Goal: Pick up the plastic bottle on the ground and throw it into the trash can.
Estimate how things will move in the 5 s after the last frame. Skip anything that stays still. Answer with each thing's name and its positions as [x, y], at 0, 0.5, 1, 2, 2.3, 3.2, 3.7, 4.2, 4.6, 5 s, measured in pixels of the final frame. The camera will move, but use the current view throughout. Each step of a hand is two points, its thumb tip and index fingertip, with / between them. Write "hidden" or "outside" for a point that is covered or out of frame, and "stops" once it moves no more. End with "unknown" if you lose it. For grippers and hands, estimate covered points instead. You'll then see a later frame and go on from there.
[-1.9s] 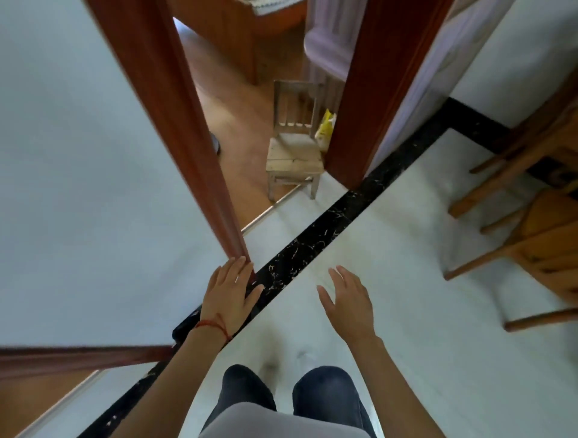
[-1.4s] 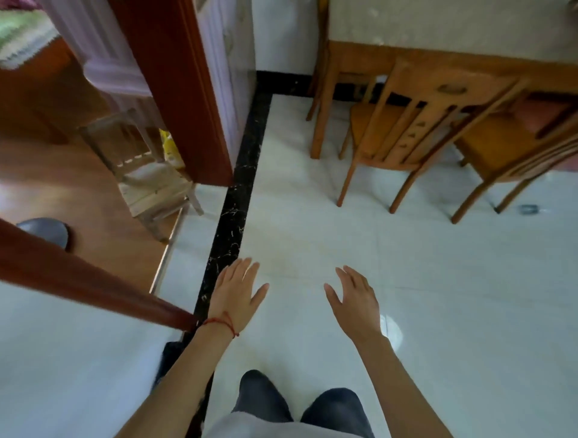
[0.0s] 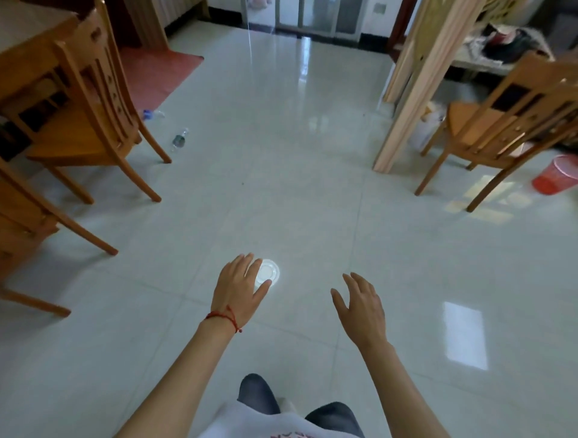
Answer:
left hand: [266, 279]/[255, 270] [280, 199]/[271, 196] [303, 121]/[293, 126] [347, 41]/[338, 49] [346, 18]/[337, 34] outside/[296, 19] [262, 3]/[257, 22] outside/[209, 7] outside/[187, 6] outside/[169, 9]
right hand: [333, 290]/[344, 275] [334, 214]/[344, 206] [350, 138]/[358, 135] [375, 51]/[380, 51] [370, 32]/[375, 32] outside/[321, 7] [279, 4]/[275, 5] outside outside outside

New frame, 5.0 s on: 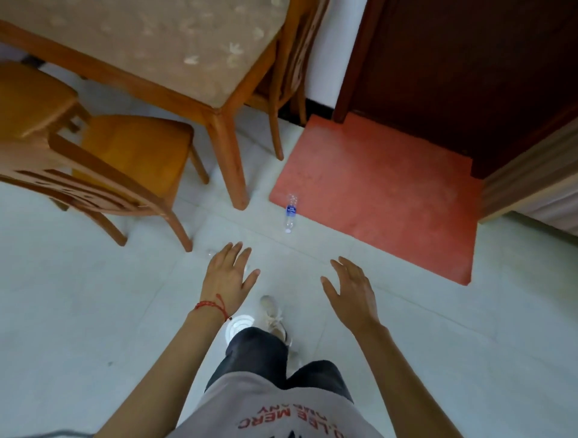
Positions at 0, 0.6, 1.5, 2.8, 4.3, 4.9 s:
clear plastic bottle with green label: [223, 259] [223, 259] [223, 259] [245, 242] [229, 232] [200, 223]
clear plastic bottle with blue label: [291, 213] [291, 213] [291, 213] [290, 211] [271, 208] [250, 181]
left hand: [259, 262]/[244, 260] [237, 203]/[227, 218] [236, 239]/[227, 241] [251, 240]/[250, 243] [234, 230]/[236, 234] [205, 218]/[209, 223]
right hand: [324, 275]/[332, 258] [299, 202]/[302, 190] [281, 204]/[282, 197] [286, 214]/[290, 211] [264, 206]/[264, 211] [246, 179]/[244, 181]

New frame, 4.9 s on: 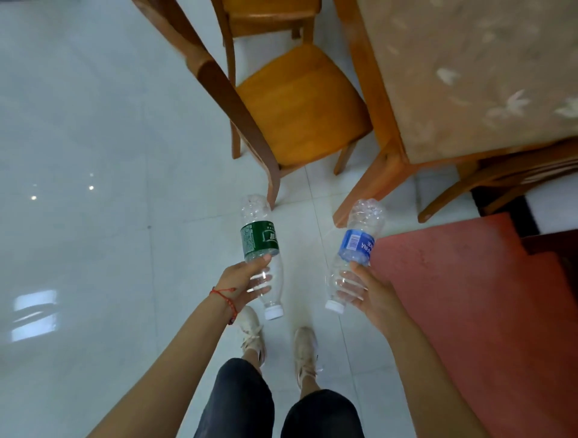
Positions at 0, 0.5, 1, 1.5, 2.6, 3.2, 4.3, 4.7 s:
clear plastic bottle with green label: [262, 255] [171, 309] outside outside outside outside outside outside
clear plastic bottle with blue label: [354, 256] [275, 269] [76, 323] outside outside outside outside outside
left hand: [269, 258]/[268, 263] [186, 306]/[188, 309] outside/[14, 405] outside outside outside outside outside
right hand: [347, 265]/[344, 262] [273, 282]/[272, 276] [76, 338]/[93, 327] outside outside outside outside outside

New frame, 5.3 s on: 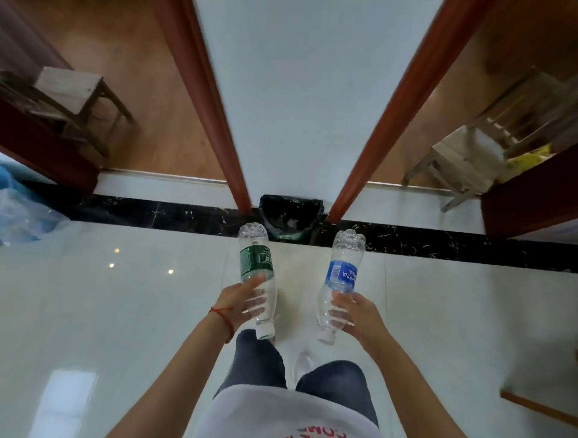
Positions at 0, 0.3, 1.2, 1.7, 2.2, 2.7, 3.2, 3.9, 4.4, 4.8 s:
clear plastic bottle with green label: [258, 278] [258, 251] [277, 235] [282, 225] [299, 214] stops
clear plastic bottle with blue label: [340, 284] [327, 256] [327, 260] [328, 250] [317, 248] [290, 227] [297, 221] stops
left hand: [266, 276]/[264, 284] [265, 233]/[262, 241] [285, 211]/[283, 224] [288, 202]/[285, 216] [280, 220]/[271, 217] [266, 225]/[258, 223] [266, 221]/[259, 219] [275, 200]/[269, 192] [320, 217]/[311, 205] [409, 260]/[384, 250]
right hand: [331, 292]/[333, 292] [315, 248]/[318, 249] [320, 240]/[320, 243] [320, 230]/[320, 233] [311, 229]/[310, 234] [288, 204]/[285, 215] [304, 209]/[307, 213] [311, 209]/[323, 197] [359, 235]/[376, 226] [444, 307]/[464, 302]

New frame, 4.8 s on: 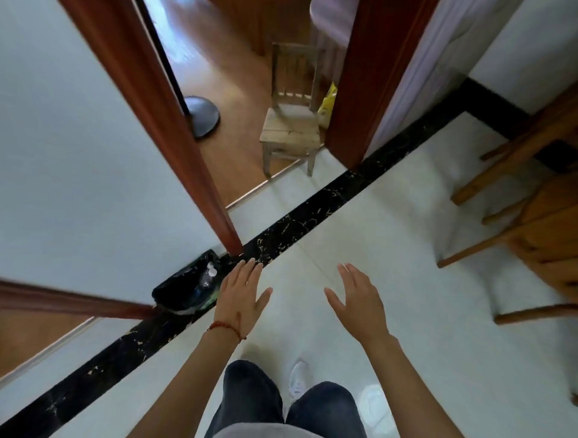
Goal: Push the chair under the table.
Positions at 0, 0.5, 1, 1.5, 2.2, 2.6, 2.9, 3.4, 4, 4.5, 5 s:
wooden dining chair with slatted back: [546, 239] [546, 239] [546, 239] [546, 239] [546, 239] [546, 239] outside outside outside outside outside
left hand: [272, 278]/[258, 276] [404, 305]/[388, 274] [483, 343]/[473, 304] outside/[572, 291] outside outside outside outside outside outside outside
right hand: [327, 287]/[340, 265] [465, 352]/[490, 337] [541, 425]/[577, 423] outside outside outside outside outside outside outside outside

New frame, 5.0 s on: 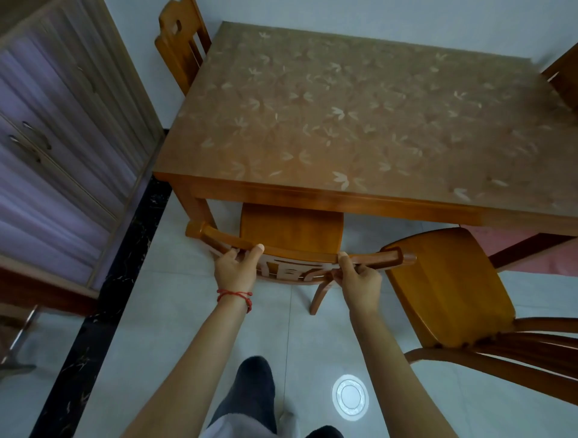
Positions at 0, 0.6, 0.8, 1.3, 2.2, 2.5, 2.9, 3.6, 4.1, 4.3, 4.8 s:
wooden dining chair with slatted back: [291, 253] [290, 240] [291, 236] [295, 224] stops
left hand: [261, 243]/[259, 252] [262, 214]/[260, 216] [264, 206]/[263, 210] [267, 188]/[266, 196] [265, 192]/[261, 192] [278, 221]/[268, 210] [276, 270]/[264, 254] [326, 428]/[313, 379] outside outside outside
right hand: [340, 254]/[334, 272] [339, 221]/[331, 238] [339, 212]/[332, 230] [340, 193]/[333, 207] [340, 198]/[334, 212] [327, 235]/[341, 227] [335, 278]/[352, 264] outside outside outside outside

